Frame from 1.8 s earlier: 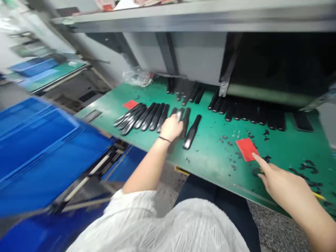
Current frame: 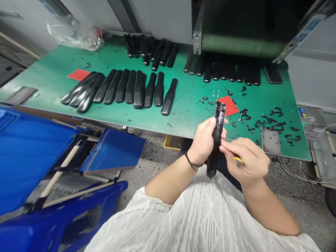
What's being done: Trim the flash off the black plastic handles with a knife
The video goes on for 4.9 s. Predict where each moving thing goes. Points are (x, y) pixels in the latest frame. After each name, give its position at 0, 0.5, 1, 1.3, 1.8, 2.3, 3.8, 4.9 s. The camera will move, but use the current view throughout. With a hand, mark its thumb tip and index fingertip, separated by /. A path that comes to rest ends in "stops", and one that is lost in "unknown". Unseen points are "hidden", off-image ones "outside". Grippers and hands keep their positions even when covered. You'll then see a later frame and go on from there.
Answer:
yellow utility knife: (237, 159) (233, 173) (248, 129) (242, 127) (263, 130) (253, 143) (233, 162) (260, 145)
black plastic handle: (216, 140) (207, 135) (199, 136) (209, 148) (213, 157) (216, 155) (197, 130) (187, 142)
left hand: (213, 115)/(224, 123) (195, 113)/(208, 114) (197, 120)/(204, 120) (213, 134)/(218, 123) (217, 145)/(228, 132) (220, 139)/(228, 128) (191, 114)/(197, 113) (196, 137)/(192, 147)
right hand: (223, 148)/(222, 147) (214, 172)/(212, 169) (238, 129)/(241, 118) (239, 134)/(233, 132) (222, 142)/(242, 134) (221, 146)/(236, 145) (202, 166)/(217, 171) (242, 137)/(238, 142)

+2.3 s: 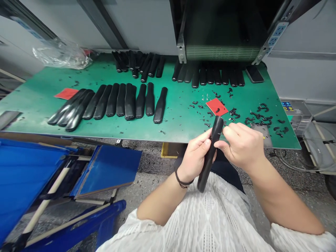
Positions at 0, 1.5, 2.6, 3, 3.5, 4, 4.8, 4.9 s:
yellow utility knife: (243, 137) (228, 158) (248, 138) (213, 152) (223, 157) (234, 148) (230, 149) (228, 148)
black plastic handle: (210, 154) (190, 133) (180, 144) (181, 145) (187, 148) (190, 152) (202, 163) (202, 162)
left hand: (211, 137)/(219, 127) (182, 118)/(187, 116) (188, 138)/(186, 149) (190, 139)/(185, 150) (196, 141)/(190, 152) (190, 136)/(192, 154) (206, 158)/(204, 164) (205, 157)/(206, 164)
right hand: (213, 144)/(228, 142) (199, 167)/(214, 170) (232, 133)/(229, 138) (213, 154)/(209, 151) (194, 176)/(215, 164) (194, 175)/(210, 158) (208, 160)/(226, 151) (208, 158)/(228, 151)

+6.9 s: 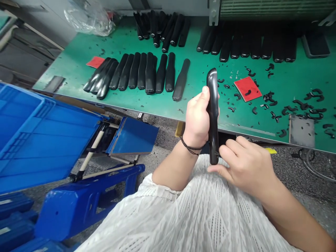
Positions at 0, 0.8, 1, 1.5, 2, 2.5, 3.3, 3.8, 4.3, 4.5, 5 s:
yellow utility knife: (248, 152) (276, 133) (250, 126) (263, 152) (275, 149) (287, 146) (254, 138) (292, 140) (269, 140) (267, 139) (272, 138)
black plastic handle: (213, 117) (197, 112) (198, 113) (227, 129) (214, 127) (216, 129) (221, 139) (219, 142) (227, 147) stops
left hand: (203, 74)/(218, 97) (176, 83)/(190, 92) (177, 86)/(190, 92) (232, 114)/(223, 110) (237, 127)/(222, 138) (236, 120)/(219, 139) (237, 118)/(220, 139) (242, 118)/(227, 142) (247, 136)/(228, 149) (250, 137)/(229, 148) (245, 128)/(233, 147)
right hand: (208, 165)/(228, 161) (258, 125)/(252, 111) (242, 132)/(242, 108) (234, 149)/(238, 142) (237, 168)/(245, 150) (231, 162)/(252, 154) (232, 151)/(253, 144) (231, 146)/(255, 145) (251, 157)/(257, 142) (249, 150)/(260, 149) (256, 143)/(262, 140)

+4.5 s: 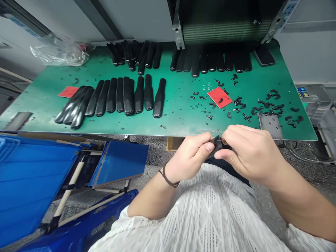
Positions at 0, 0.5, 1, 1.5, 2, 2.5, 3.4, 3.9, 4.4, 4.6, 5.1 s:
yellow utility knife: (231, 141) (236, 139) (257, 131) (234, 141) (251, 126) (257, 127) (246, 77) (281, 17) (250, 79) (230, 119) (255, 135)
black plastic handle: (202, 155) (202, 155) (202, 161) (204, 157) (205, 157) (205, 156) (152, 43) hidden hidden hidden hidden
black plastic handle: hidden hidden hidden hidden hidden hidden hidden outside (211, 101) (205, 128) (204, 138)
left hand: (216, 143)/(205, 155) (212, 135)/(208, 153) (219, 138)/(212, 157) (219, 134)/(211, 152) (220, 138)/(210, 153) (220, 136)/(211, 151) (157, 50)/(153, 53) (157, 34)/(148, 33) (216, 67)/(238, 85) (207, 102)/(217, 110) (200, 114)/(214, 113)
right hand: (215, 155)/(230, 150) (224, 146)/(230, 142) (216, 147)/(238, 142) (217, 145)/(235, 147) (220, 148)/(236, 138) (221, 142)/(241, 142) (238, 78)/(239, 77) (262, 20)/(263, 14) unknown

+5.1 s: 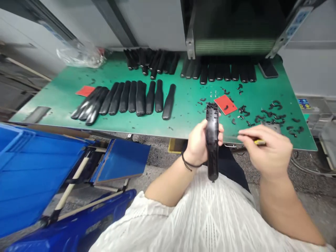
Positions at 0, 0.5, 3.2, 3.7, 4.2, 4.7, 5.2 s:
yellow utility knife: (258, 142) (239, 171) (259, 130) (239, 146) (233, 153) (233, 158) (236, 137)
black plastic handle: (212, 142) (209, 136) (219, 153) (214, 145) (209, 140) (201, 131) (193, 129)
left hand: (209, 121)/(222, 121) (198, 115)/(211, 107) (222, 129)/(230, 127) (211, 120)/(222, 122) (203, 111)/(216, 115) (189, 108)/(201, 108) (178, 110)/(188, 108)
right hand: (241, 134)/(240, 133) (221, 177)/(218, 176) (223, 138)/(243, 137) (207, 162)/(224, 154) (206, 165)/(221, 161) (203, 172)/(219, 168) (231, 143)/(233, 130)

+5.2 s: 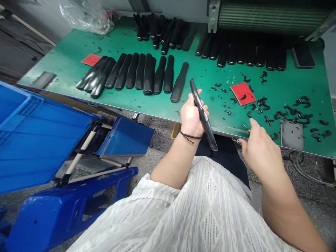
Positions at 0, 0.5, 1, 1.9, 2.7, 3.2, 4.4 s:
yellow utility knife: (251, 132) (250, 156) (252, 150) (292, 150) (268, 142) (296, 143) (285, 137)
black plastic handle: (203, 115) (221, 121) (222, 130) (236, 138) (233, 151) (234, 156) (233, 153)
left hand: (190, 91)/(202, 90) (221, 91)/(206, 80) (240, 126)/(222, 138) (251, 125)/(232, 140) (245, 138)/(235, 146) (244, 134)/(239, 145) (238, 123)/(241, 139)
right hand: (244, 137)/(249, 122) (226, 155)/(233, 152) (235, 174)/(240, 149) (234, 160)/(248, 152) (245, 142)/(260, 145) (244, 141)/(259, 143) (244, 137)/(256, 145)

